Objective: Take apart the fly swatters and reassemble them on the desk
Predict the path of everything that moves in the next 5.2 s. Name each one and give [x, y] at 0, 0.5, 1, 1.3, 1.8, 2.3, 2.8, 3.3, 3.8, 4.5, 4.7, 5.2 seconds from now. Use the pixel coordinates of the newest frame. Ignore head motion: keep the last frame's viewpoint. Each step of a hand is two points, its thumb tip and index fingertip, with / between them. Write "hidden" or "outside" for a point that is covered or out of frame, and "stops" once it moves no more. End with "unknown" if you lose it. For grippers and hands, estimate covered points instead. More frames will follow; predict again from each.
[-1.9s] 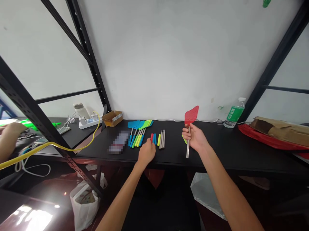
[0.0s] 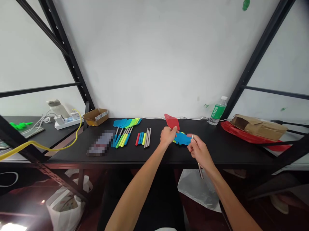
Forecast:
red swatter head: [172, 122] [178, 136] [174, 138] stops
metal rod of red swatter: [197, 159] [190, 162] [154, 142] [148, 143] [148, 139] stops
blue swatter head: hidden hidden hidden hidden [134, 123] [160, 116] [164, 115] [142, 123] [143, 120] [175, 136] [172, 133] [172, 133]
blue handle grip: hidden hidden hidden hidden [131, 135] [154, 145] [132, 140] stops
metal rod of blue swatter: hidden hidden hidden hidden [134, 130] [159, 133] [167, 141] [158, 160] [170, 161] [187, 150] [173, 148] [158, 141]
left hand: [175, 127]/[178, 134] [176, 139]/[172, 150] [124, 145]/[123, 143] [130, 143]/[126, 143] [132, 139]/[129, 143] [156, 148]/[154, 155] [132, 143]/[130, 149] [148, 134]/[154, 141] [152, 126]/[152, 134] [177, 140]/[171, 144] [158, 139]/[157, 144] [127, 143]/[124, 146]
right hand: [190, 141]/[187, 141] [183, 140]/[183, 139] [156, 137]/[157, 126] [155, 137]/[155, 127] [153, 133]/[152, 128] [160, 125]/[158, 128] [166, 126]/[164, 127] [152, 137]/[151, 141] [160, 140]/[161, 145] [183, 138]/[183, 135] [167, 137]/[169, 132] [159, 135]/[160, 130]

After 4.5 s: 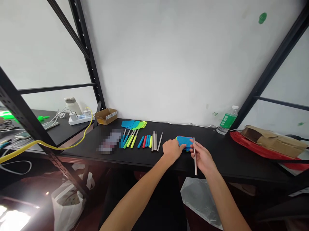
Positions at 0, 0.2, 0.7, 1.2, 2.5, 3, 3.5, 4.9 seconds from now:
metal rod of blue swatter: [195, 157] [181, 153] [165, 144] hidden hidden hidden hidden hidden
lime yellow swatter head: hidden hidden [142, 124] [169, 122] [152, 130] [140, 125] [151, 133] hidden
lime yellow handle grip: hidden hidden [135, 139] [159, 145] [139, 142] stops
metal rod of yellow swatter: hidden hidden [137, 133] [164, 135] [166, 170] [168, 151] [161, 147] [161, 144]
lime yellow swatter head: hidden hidden hidden [138, 126] [138, 126] [138, 126] [138, 126] [182, 129]
lime yellow handle grip: hidden hidden hidden [129, 142] [129, 142] [129, 142] [129, 142] [169, 154]
metal rod of yellow swatter: hidden hidden hidden [133, 133] [133, 133] [133, 133] [133, 133] [173, 143]
left hand: [185, 145]/[178, 149] [166, 143]/[164, 147] [135, 143]/[131, 146] [158, 150]/[155, 154] [155, 143]/[159, 150] [148, 132]/[151, 135] [157, 142]/[160, 148] [167, 158]/[164, 170]
right hand: [191, 144]/[192, 140] [175, 142]/[177, 137] [166, 139]/[167, 134] [166, 130]/[165, 132] [159, 144]/[161, 151] [164, 138]/[166, 140] [161, 138]/[163, 133] [175, 131]/[174, 136]

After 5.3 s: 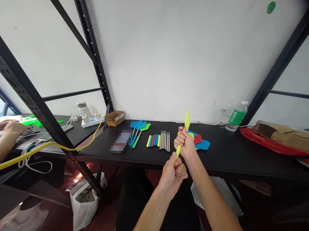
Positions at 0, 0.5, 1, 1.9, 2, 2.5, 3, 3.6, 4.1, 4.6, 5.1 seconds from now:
lime yellow swatter head: [187, 120] [195, 115] [176, 127] [151, 125] [153, 127] [170, 134] [191, 138] [195, 140] stops
lime yellow handle grip: [178, 151] [154, 144] [147, 138] [147, 140] stops
metal rod of yellow swatter: [182, 138] [190, 145] [183, 157] [175, 146] [173, 144] [172, 142] stops
green swatter head: [146, 126] [146, 126] [146, 126] [146, 126] [146, 126] [146, 126] [146, 126] [184, 127] [189, 124] [184, 122] [188, 123]
green handle grip: [136, 142] [136, 142] [136, 142] [136, 142] [136, 142] [136, 142] [136, 142] [175, 152] [178, 152] [174, 163] [142, 139]
metal rod of green swatter: [140, 133] [140, 133] [140, 133] [140, 133] [140, 133] [140, 133] [140, 133] [177, 141] [182, 140] [179, 141] [189, 154]
left hand: [175, 151]/[177, 165] [156, 149]/[157, 158] [148, 141]/[147, 142] [157, 134]/[158, 136] [159, 137]/[160, 140] [171, 144]/[171, 147] [140, 142]/[136, 143] [174, 158]/[169, 162] [175, 152]/[175, 168] [172, 164]/[172, 179] [142, 144]/[141, 144]
right hand: [183, 126]/[183, 130] [194, 124]/[192, 127] [178, 138]/[179, 141] [172, 136]/[174, 135] [172, 136]/[173, 133] [172, 137]/[174, 130] [195, 139]/[197, 136] [176, 133]/[177, 134] [182, 127]/[181, 129] [179, 127]/[178, 129] [187, 132]/[187, 133]

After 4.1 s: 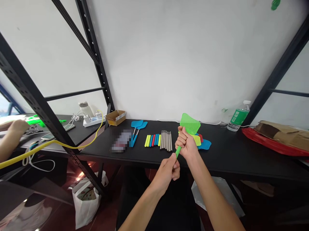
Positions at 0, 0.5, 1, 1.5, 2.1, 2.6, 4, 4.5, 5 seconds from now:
green swatter head: [190, 124] [184, 122] [189, 122] [165, 130] [169, 127] [194, 136] [197, 139] stops
green handle grip: [178, 151] [174, 162] [143, 138] [145, 140] stops
metal rod of green swatter: [182, 139] [179, 141] [189, 154] [185, 174] [189, 161] [204, 156] [173, 142] stops
blue swatter head: [143, 124] [143, 124] [143, 124] [143, 124] [143, 124] [143, 124] [186, 124] [187, 120] [192, 116]
blue handle grip: [134, 141] [134, 141] [134, 141] [134, 141] [134, 141] [134, 141] [174, 150] [176, 157] [142, 146]
metal rod of blue swatter: [138, 132] [138, 132] [138, 132] [138, 132] [138, 132] [138, 132] [178, 139] [181, 139] [188, 148]
left hand: [175, 151]/[175, 168] [172, 164]/[172, 179] [142, 143]/[141, 143] [165, 143]/[169, 147] [173, 132]/[174, 139] [192, 144]/[186, 152] [174, 154]/[171, 155] [176, 151]/[178, 162] [147, 150]/[147, 153]
right hand: [183, 127]/[182, 128] [180, 127]/[179, 128] [188, 131]/[188, 133] [173, 147]/[173, 151] [185, 138]/[185, 141] [200, 143]/[201, 138] [177, 127]/[176, 131] [183, 124]/[181, 127] [191, 122]/[189, 126]

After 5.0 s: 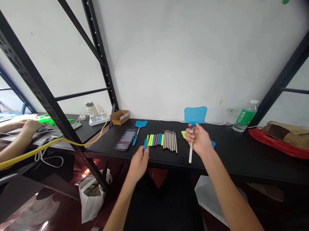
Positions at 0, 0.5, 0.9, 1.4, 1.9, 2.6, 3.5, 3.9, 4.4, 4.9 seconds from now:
blue swatter head: [195, 115] [181, 124] [175, 128] [175, 124] [203, 137] [213, 138] stops
blue handle grip: [145, 144] [148, 136] stops
metal rod of blue swatter: [191, 147] [183, 156] [185, 163] [189, 168] [218, 182] hidden [178, 142] [178, 142] [178, 142] hidden
blue swatter head: [141, 124] [141, 124] [141, 124] [141, 124] [141, 124] [136, 124] [197, 121] [194, 114] [183, 124] [184, 126]
blue handle grip: [135, 140] [135, 140] [135, 140] [135, 140] [135, 140] hidden [182, 153] [145, 145] [148, 139] [143, 135]
metal rod of blue swatter: [138, 132] [138, 132] [138, 132] [138, 132] [138, 132] [138, 131] [187, 140] [195, 145] [190, 156] [197, 166]
left hand: [150, 148]/[150, 151] [150, 139]/[147, 142] [156, 137]/[153, 134] [181, 129]/[182, 138] [206, 135]/[202, 144] [140, 139]/[138, 140] [182, 157]/[181, 166] [149, 144]/[150, 144] [151, 139]/[150, 137] [189, 135]/[190, 145]
right hand: [194, 121]/[193, 124] [181, 135]/[179, 135] [179, 139]/[179, 142] [181, 140]/[181, 146] [210, 153]/[206, 152] unknown

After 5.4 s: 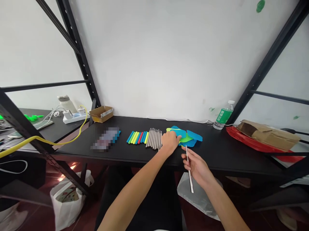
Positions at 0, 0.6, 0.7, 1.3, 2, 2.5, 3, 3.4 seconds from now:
metal rod of blue swatter: [189, 170] [163, 140] [162, 140] [160, 143] hidden hidden hidden hidden
left hand: [180, 136]/[175, 140] [132, 140]/[128, 135] [133, 140]/[131, 136] [133, 141]/[133, 137] [136, 146]/[137, 139] [145, 144]/[147, 136] stops
right hand: [186, 152]/[183, 148] [161, 141]/[163, 131] [161, 141]/[162, 132] [162, 141]/[159, 136] [144, 148]/[147, 138] [146, 146]/[147, 139] [144, 147]/[146, 138] [146, 145]/[147, 138]

